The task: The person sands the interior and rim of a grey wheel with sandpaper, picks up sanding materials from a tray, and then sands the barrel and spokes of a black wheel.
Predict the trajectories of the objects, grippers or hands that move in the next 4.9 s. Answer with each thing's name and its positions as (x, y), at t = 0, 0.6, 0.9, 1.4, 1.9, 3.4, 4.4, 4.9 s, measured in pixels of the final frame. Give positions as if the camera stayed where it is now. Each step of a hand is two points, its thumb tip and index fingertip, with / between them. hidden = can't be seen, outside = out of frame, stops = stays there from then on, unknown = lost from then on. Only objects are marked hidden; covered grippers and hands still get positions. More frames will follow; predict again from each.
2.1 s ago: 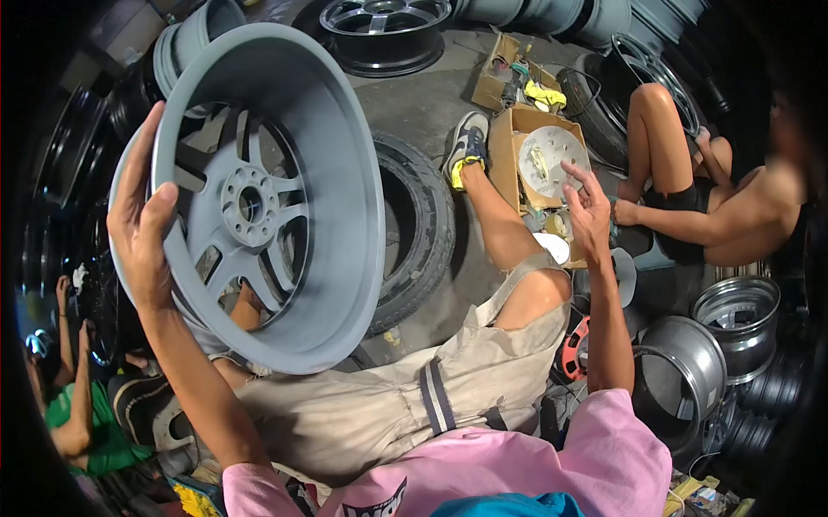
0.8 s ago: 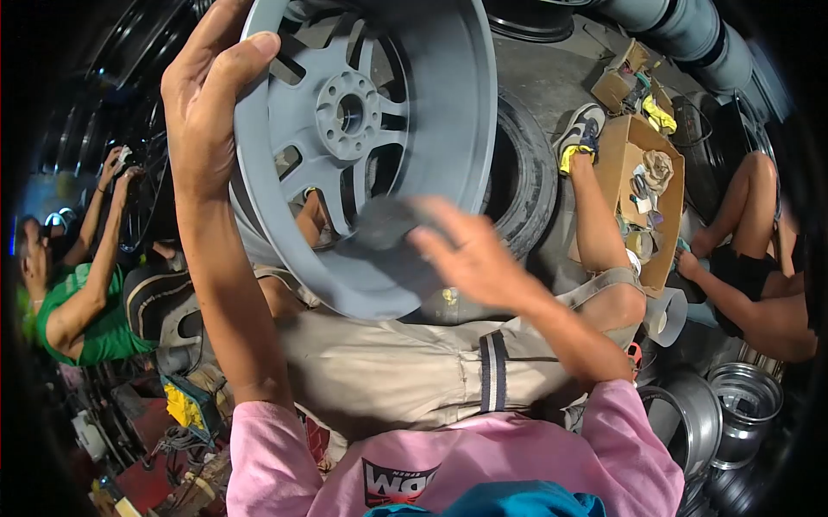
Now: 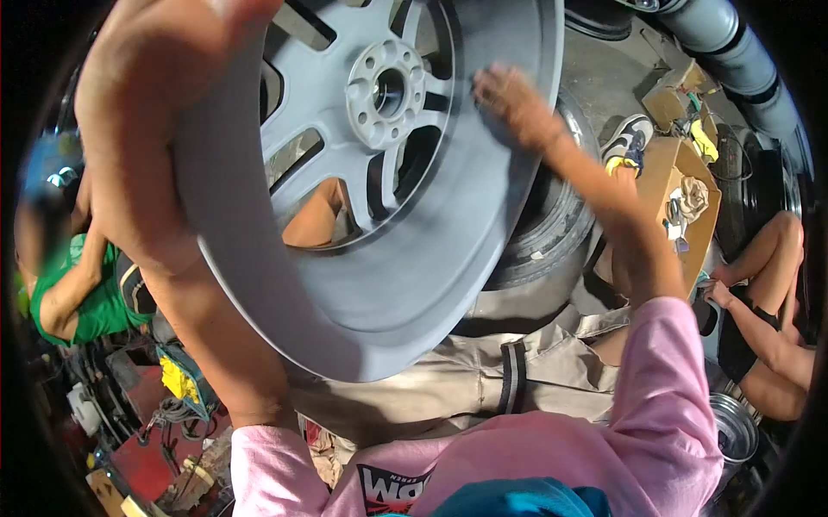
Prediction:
grey alloy wheel: (378, 149) (373, 137) (355, 115) (401, 119) (485, 66) (401, 113) (390, 105) (405, 81)
round perforated sanding disc: (492, 93) (469, 124) (465, 111) (404, 342) (530, 141) (499, 274) (396, 279) (454, 165)
right hand: (502, 115)/(477, 91) (482, 150)/(453, 133) (469, 142)/(447, 114) (388, 333)/(357, 301) (535, 129)/(542, 115) (482, 295)/(470, 269) (393, 281)/(370, 266) (441, 191)/(431, 166)

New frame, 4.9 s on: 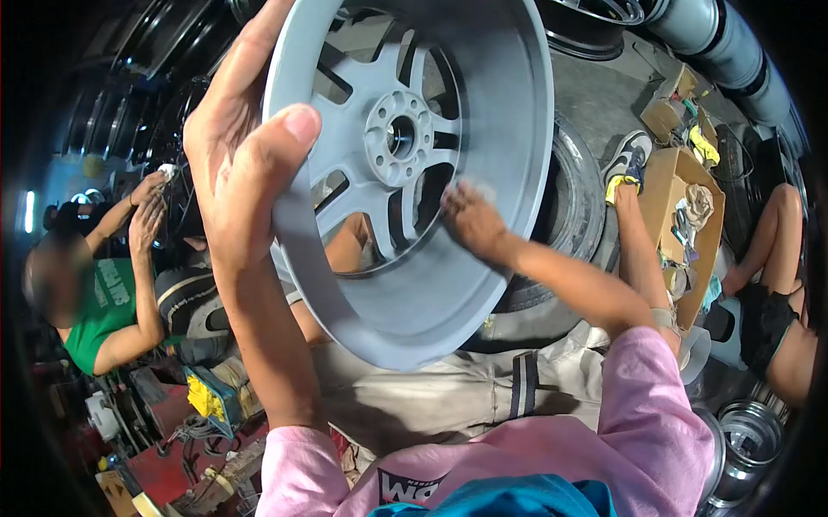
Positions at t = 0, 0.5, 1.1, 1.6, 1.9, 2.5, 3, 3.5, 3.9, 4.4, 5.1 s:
grey alloy wheel: (401, 155) (394, 148) (394, 150) (398, 151) (397, 155) (399, 152) (406, 154) (403, 150) (394, 153) (435, 143) (460, 140)
round perforated sanding disc: (466, 198) (460, 54) (382, 116) (461, 54) (411, 74) (458, 153) (454, 132) (431, 229) (503, 242) (660, 290) (680, 292)
left hand: (333, 54)/outside (311, 115)/outside (326, 104)/outside (336, 98)/outside (339, 113)/outside (385, 117)/outside (535, 181)/outside (516, 151)/outside (522, 172)/outside (659, 244)/(730, 182) (526, 375)/(517, 369)
right hand: (455, 222)/(444, 200) (511, 31)/(465, 29) (362, 155)/(361, 147) (474, 35)/(471, 55) (399, 66)/(400, 72) (475, 114)/(462, 135) (476, 109)/(451, 131) (437, 217)/(434, 232) (517, 227)/(501, 238) (673, 286)/(661, 278) (668, 274)/(670, 273)

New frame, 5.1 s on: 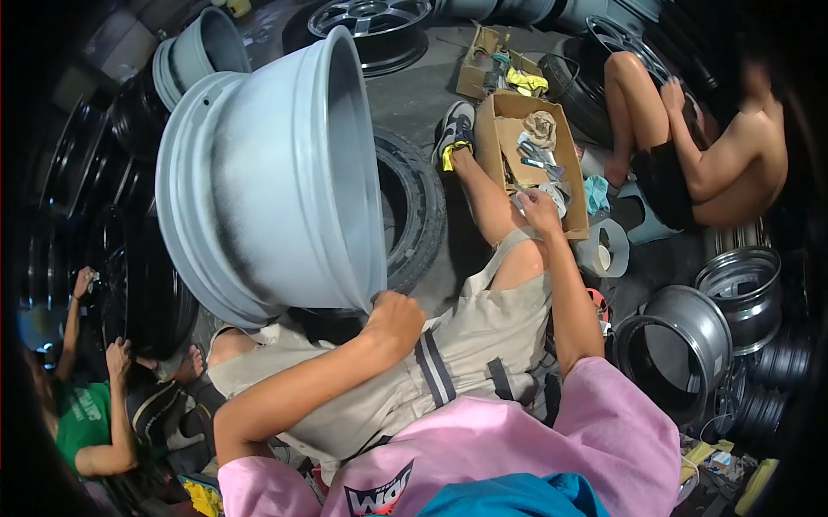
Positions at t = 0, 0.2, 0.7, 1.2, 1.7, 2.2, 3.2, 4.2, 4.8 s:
grey alloy wheel: (274, 178) (274, 177) (270, 182) (314, 199) (283, 233) (289, 260) (281, 283) stops
left hand: (409, 331)/(398, 330) (408, 335)/(397, 333) (411, 350)/(403, 346) (416, 365)/(412, 365) (411, 376)/(411, 369) (383, 397)/(381, 397) (362, 470)/(357, 472) (362, 504)/(370, 509) (352, 486)/(356, 488)
right hand: (518, 193)/(525, 193) (516, 197)/(519, 193) (510, 197)/(512, 195) (458, 212)/(456, 212) (333, 218)/(330, 206) (323, 256)/(347, 201) (278, 274)/(325, 237) (294, 270)/(332, 222) (302, 263)/(332, 214)

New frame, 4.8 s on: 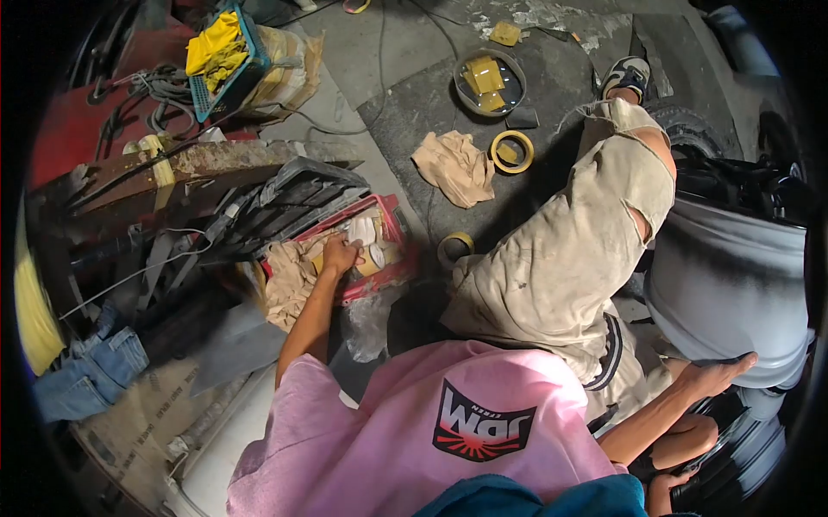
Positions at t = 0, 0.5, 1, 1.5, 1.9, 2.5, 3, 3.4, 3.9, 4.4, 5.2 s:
grey alloy wheel: (727, 287) (732, 294) (734, 278) (750, 278) (740, 276) (773, 291) (786, 317) (786, 317) (787, 319) (774, 244) (765, 231)
folded tan sandpaper piece: hidden hidden (389, 259) (412, 260) (436, 260) (503, 262) (701, 448) (705, 386) (707, 356) (699, 323) (691, 311)
left hand: (364, 241)/(359, 242) (393, 254)/(388, 250) (386, 255)/(390, 261) (351, 251)/(352, 246) (376, 232)/(372, 227) (457, 198)/(474, 260) (723, 442)/(703, 449) unknown
right hand: (747, 356)/(750, 349) (743, 356)/(746, 352) (747, 350)/(728, 337) (743, 351)/(728, 333) (743, 351)/(726, 341) (736, 365)/(738, 353) (686, 459)/(695, 428) (704, 379)/(712, 373) (706, 356)/(719, 338) (691, 336)/(708, 315) (683, 325)/(703, 301)

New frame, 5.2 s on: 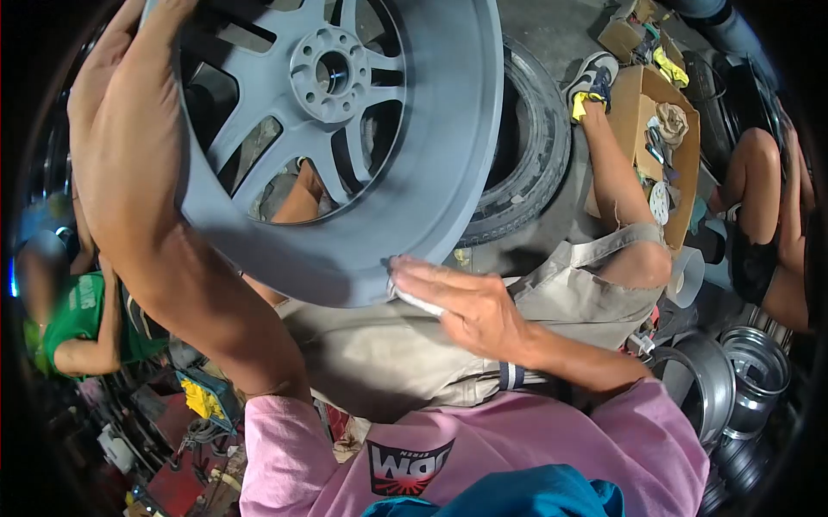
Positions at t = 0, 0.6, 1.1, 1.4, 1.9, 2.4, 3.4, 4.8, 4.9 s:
grey alloy wheel: (334, 114) (332, 107) (334, 99) (336, 98) (350, 69) (325, 50) (317, 69) (327, 112) (329, 111)
folded tan sandpaper piece: (414, 297) (436, 289) (412, 328) (389, 340) (477, 223) (503, 98) (481, 82) (419, 138) (389, 164)
right hand: (448, 297)/(406, 277) (456, 290)/(429, 263) (430, 330)/(409, 308) (407, 348)/(387, 327) (493, 251)/(487, 225) (503, 96)/(501, 90) (501, 103)/(482, 83) (431, 155)/(413, 141) (404, 182)/(386, 180)

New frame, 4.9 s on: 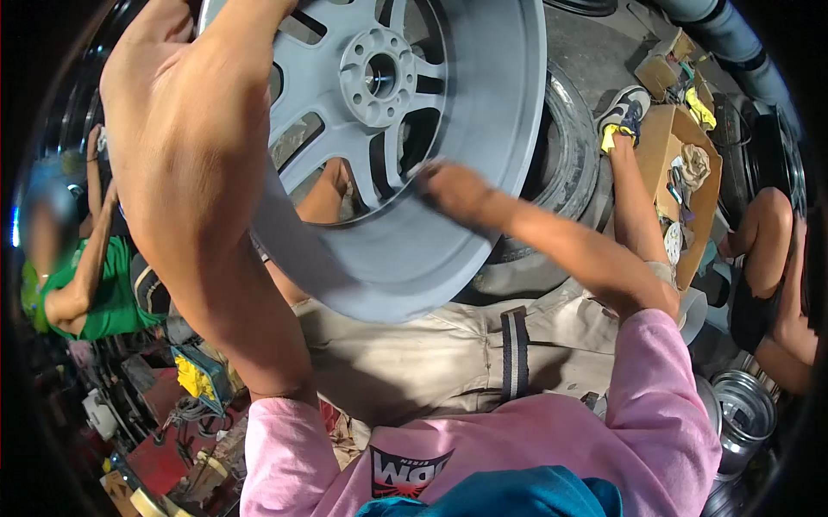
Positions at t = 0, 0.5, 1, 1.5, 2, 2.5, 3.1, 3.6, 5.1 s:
grey alloy wheel: (382, 119) (387, 110) (396, 99) (403, 99) (388, 93) (377, 96) (402, 95) (398, 90) (427, 83)
folded tan sandpaper piece: (420, 174) (414, 171) (280, 201) (319, 225) (365, 26) (320, 10) (329, 57) (295, 137) (442, 96)
left hand: (237, 41)/outside (250, 31)/outside (242, 20)/outside (244, 28)/(265, 1) (245, 12)/outside (246, 0)/outside (249, 11)/outside outside outside
right hand: (433, 194)/(416, 190) (425, 189)/(427, 189) (308, 197)/(307, 200) (347, 224)/(341, 229) (361, 37)/(364, 31) (324, 33)/(326, 22) (343, 94)/(323, 85) (334, 183)/(312, 169) (442, 91)/(431, 97)

